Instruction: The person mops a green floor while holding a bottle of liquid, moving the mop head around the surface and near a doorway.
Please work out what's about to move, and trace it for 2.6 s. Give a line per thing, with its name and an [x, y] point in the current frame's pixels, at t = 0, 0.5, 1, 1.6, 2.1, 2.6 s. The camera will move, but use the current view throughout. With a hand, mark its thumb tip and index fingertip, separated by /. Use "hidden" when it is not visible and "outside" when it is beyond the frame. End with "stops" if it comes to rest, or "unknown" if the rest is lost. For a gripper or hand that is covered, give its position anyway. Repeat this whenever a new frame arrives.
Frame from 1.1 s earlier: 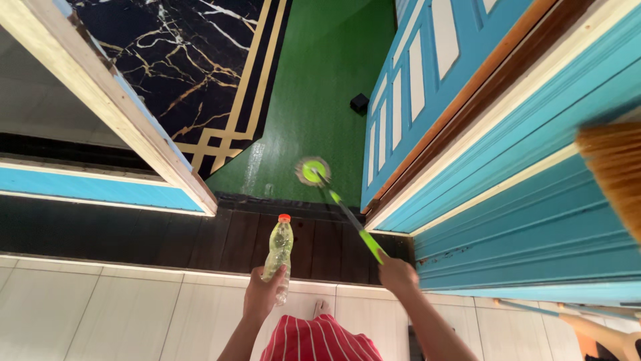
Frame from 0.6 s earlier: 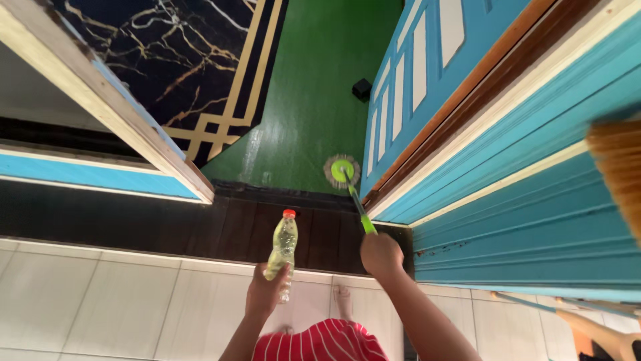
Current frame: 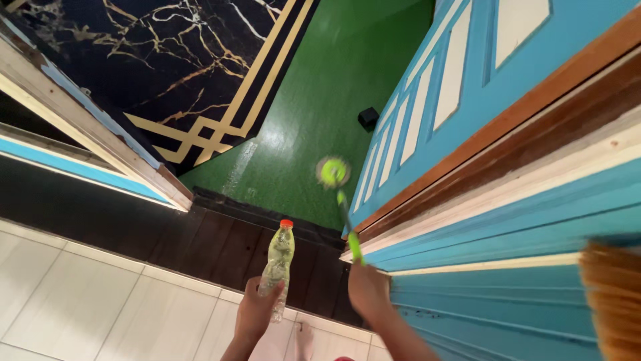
green-handled spin mop: [345, 213] [346, 158] [330, 237] [269, 219] [56, 356] outside
clear plastic bottle with red cap: [277, 268] [308, 252] [279, 281] outside outside outside
left hand: [284, 281]/[266, 282] [315, 266]/[294, 266] [287, 294]/[269, 297] outside outside outside
right hand: [358, 272]/[360, 266] [362, 202]/[362, 201] [378, 288]/[375, 274] [297, 227]/[298, 223] [156, 298]/[159, 294] outside

